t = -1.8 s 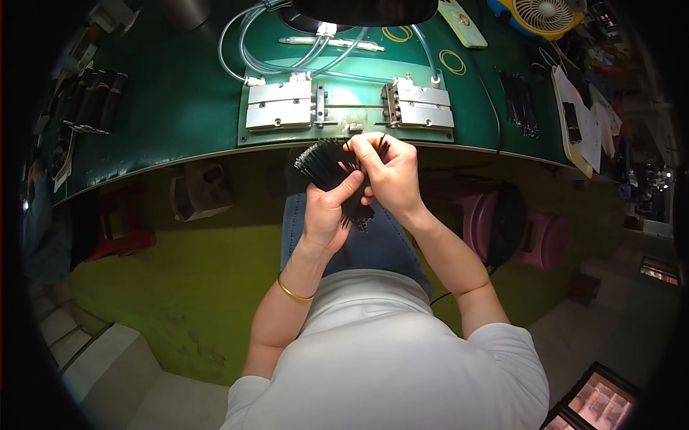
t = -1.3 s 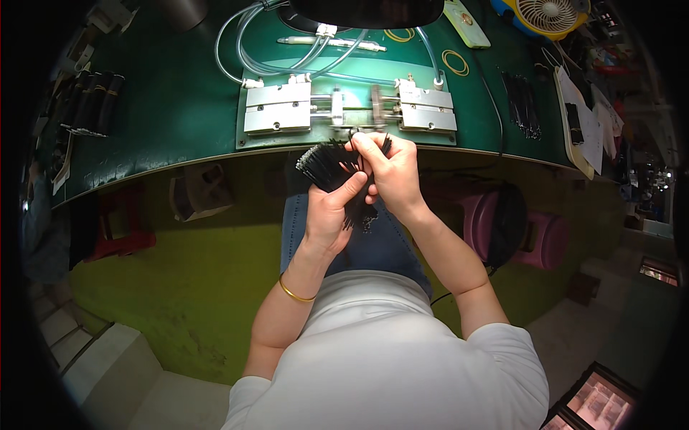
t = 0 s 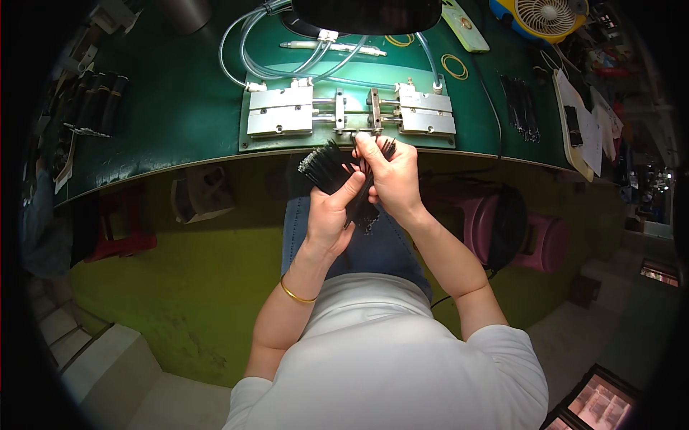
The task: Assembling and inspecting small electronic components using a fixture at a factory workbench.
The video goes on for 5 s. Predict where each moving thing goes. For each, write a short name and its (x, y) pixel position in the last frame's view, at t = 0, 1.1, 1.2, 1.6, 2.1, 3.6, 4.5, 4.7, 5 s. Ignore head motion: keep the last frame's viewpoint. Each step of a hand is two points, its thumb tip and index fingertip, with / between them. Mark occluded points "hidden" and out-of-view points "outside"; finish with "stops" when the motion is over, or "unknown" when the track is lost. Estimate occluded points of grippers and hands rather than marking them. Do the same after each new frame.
bundle of black wires: (336, 176) (336, 176) (336, 178) (334, 180) (335, 178) (338, 177) (247, 222) (160, 254) (101, 255)
left hand: (361, 174)/(362, 167) (363, 176)/(363, 170) (363, 176)/(363, 170) (358, 178)/(360, 173) (360, 176)/(362, 168) (364, 177)/(364, 172) (247, 218)/(258, 212) (152, 231)/(159, 214) (85, 248)/(80, 237)
right hand: (361, 138)/(355, 158) (362, 138)/(354, 157) (362, 138)/(354, 157) (357, 145)/(350, 158) (361, 140)/(353, 155) (362, 139)/(353, 153) (511, 71)/(518, 86) (514, 81)/(524, 87) (469, 84)/(471, 73)

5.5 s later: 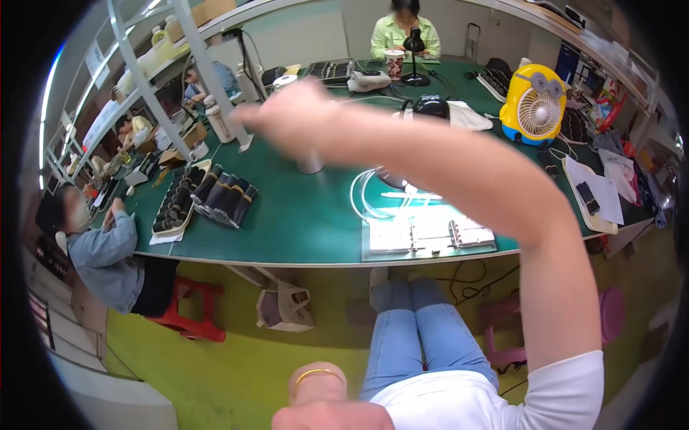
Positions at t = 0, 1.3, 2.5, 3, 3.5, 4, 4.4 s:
left hand: outside (268, 239)/(272, 229) (263, 236)/(266, 229) unknown
right hand: (290, 129)/(256, 117) (415, 375)/(419, 373) stops

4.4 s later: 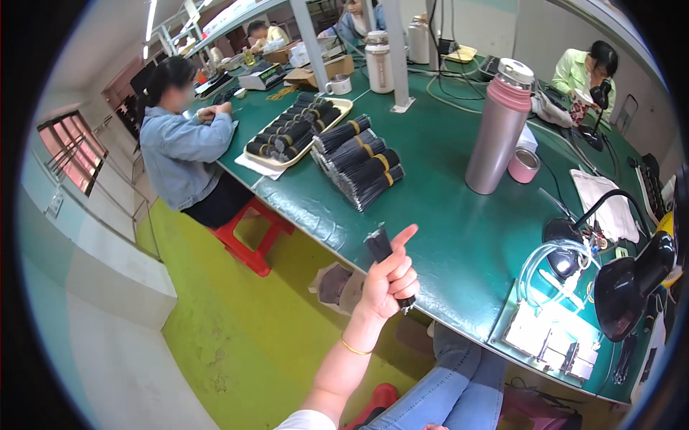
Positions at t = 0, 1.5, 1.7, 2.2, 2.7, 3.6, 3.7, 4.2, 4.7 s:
bundle of black wires: (390, 266) (441, 378) (446, 377) (451, 380) (449, 377) outside outside hidden hidden
left hand: (394, 245)/(409, 227) (439, 382)/(439, 367) (441, 381)/(443, 370) (443, 381)/(450, 371) (442, 380)/(449, 370) unknown
right hand: outside (462, 424)/(462, 418) (465, 426)/(465, 420) (469, 426)/(468, 420) (469, 424)/(468, 418) (461, 420)/(462, 414) (463, 421)/(464, 415) (468, 417)/(472, 407) (465, 416)/(469, 408)

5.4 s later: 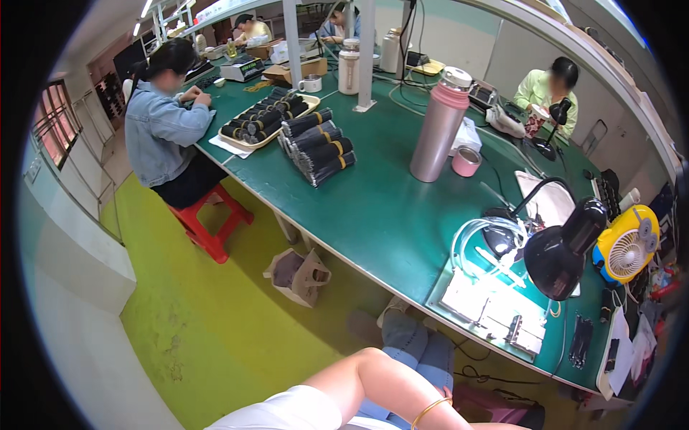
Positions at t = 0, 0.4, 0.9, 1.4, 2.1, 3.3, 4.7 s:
bundle of black wires: hidden hidden outside (427, 398) (438, 407) (451, 373) (458, 354)
right hand: (420, 408)/(420, 401) (414, 402)/(416, 391) (415, 402)/(417, 394) (457, 397)/(449, 400) (433, 396)/(420, 399) (470, 366)/(463, 369) (478, 342)/(469, 343)

